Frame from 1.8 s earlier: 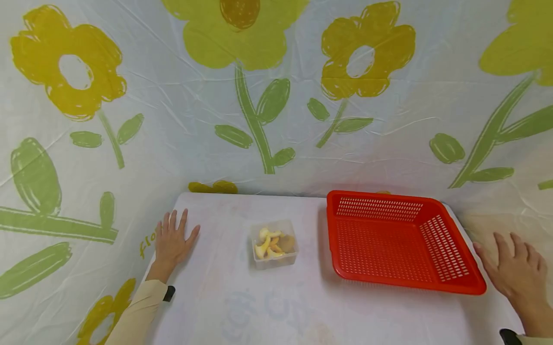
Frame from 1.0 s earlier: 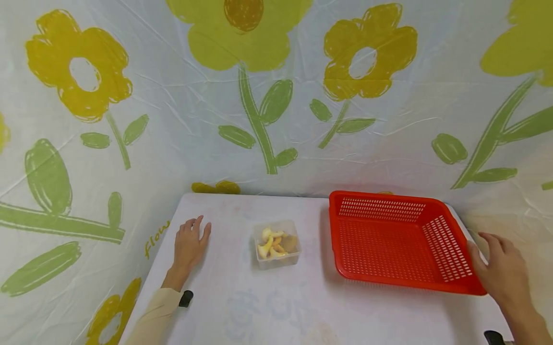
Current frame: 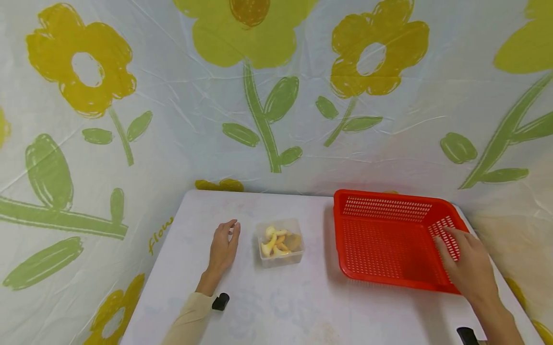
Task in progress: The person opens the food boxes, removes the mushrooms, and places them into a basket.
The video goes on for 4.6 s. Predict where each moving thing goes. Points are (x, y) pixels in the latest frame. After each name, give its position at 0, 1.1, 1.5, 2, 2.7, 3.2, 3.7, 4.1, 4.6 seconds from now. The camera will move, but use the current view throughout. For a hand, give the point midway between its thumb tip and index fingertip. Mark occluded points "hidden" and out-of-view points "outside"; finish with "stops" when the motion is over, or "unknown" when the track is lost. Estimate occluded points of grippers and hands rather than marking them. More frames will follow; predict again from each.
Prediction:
left hand: (247, 223) (269, 225) (270, 225) (268, 226) (269, 226) (268, 225) (264, 228) (267, 237) (271, 243)
right hand: (451, 235) (394, 238) (367, 239) (338, 244) (307, 257) (290, 262) (285, 259) stops

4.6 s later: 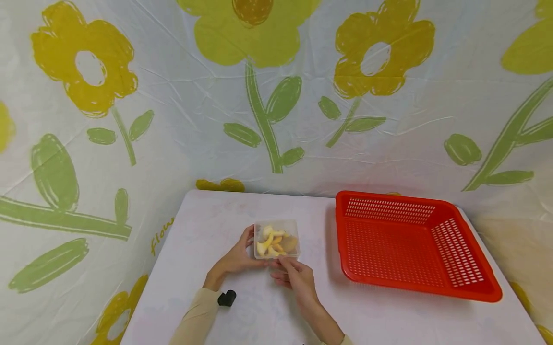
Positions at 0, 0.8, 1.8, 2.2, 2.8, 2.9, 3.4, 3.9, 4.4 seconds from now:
left hand: (273, 244) (272, 243) (275, 244) (275, 245) (272, 243) (271, 242) (266, 231) (267, 228) (269, 226)
right hand: (286, 258) (285, 255) (285, 247) (301, 246) (307, 234) (307, 233) (308, 231) (308, 225) (308, 207)

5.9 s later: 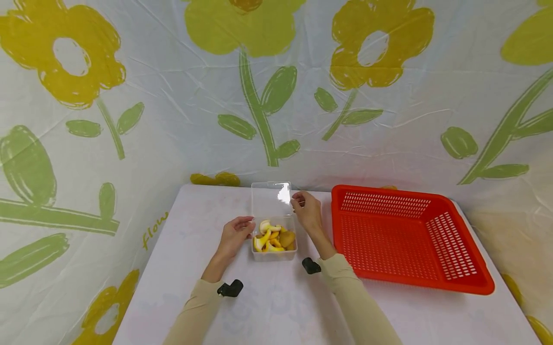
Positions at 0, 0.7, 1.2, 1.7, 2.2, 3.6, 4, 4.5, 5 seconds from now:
small yellow and white mushroom: (268, 226) (268, 226) (268, 225) (271, 222) (295, 214) (352, 225) (349, 238) (353, 250) (354, 259)
right hand: (301, 199) (284, 221) (280, 229) (286, 225) (310, 216) (369, 224) (366, 236) (371, 255) (366, 252)

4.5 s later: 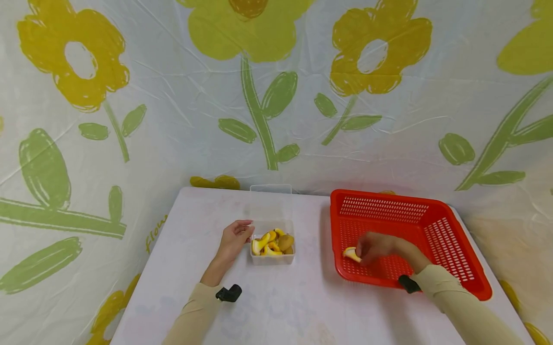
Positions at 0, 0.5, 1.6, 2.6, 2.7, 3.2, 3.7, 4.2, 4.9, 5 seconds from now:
small yellow and white mushroom: (259, 245) (259, 245) (259, 245) (259, 245) (259, 245) (259, 245) (261, 241) (271, 235) (308, 221) (313, 220)
right hand: (370, 259) (365, 256) (328, 226) (279, 236) (276, 239) (269, 245) (273, 240) (282, 236) (318, 223) (323, 222)

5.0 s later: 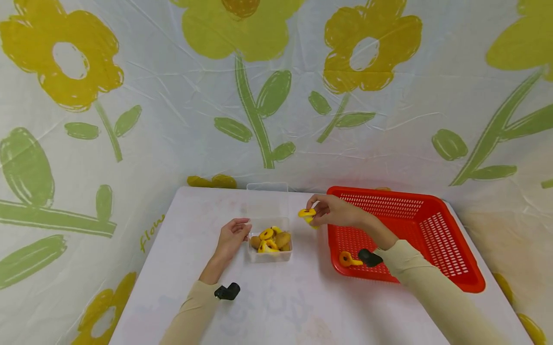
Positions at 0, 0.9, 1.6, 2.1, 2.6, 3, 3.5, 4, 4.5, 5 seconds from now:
small yellow and white mushroom: (308, 216) (343, 221) (343, 241) stops
tan thick-stemmed mushroom: (283, 240) (283, 240) (283, 240) (283, 240) (283, 240) (283, 240) (283, 240) (283, 240) (280, 237) (287, 229)
right hand: (318, 218) (353, 222) (353, 241) (355, 235) (347, 221) (327, 218) (298, 223) (286, 237) (286, 236) (294, 221)

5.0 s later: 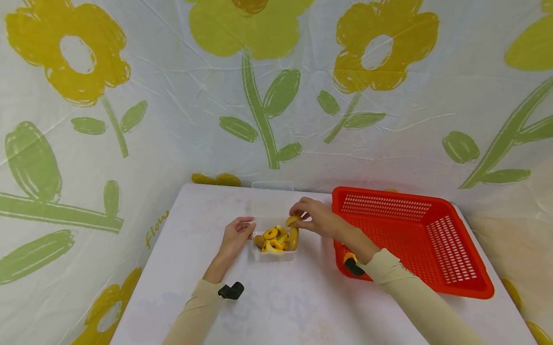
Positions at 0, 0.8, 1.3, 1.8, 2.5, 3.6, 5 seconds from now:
tan thick-stemmed mushroom: (293, 231) (334, 225) (358, 229) (362, 239) (360, 246) stops
right hand: (300, 223) (346, 215) (369, 220) (372, 229) (370, 232) (331, 218) (276, 243)

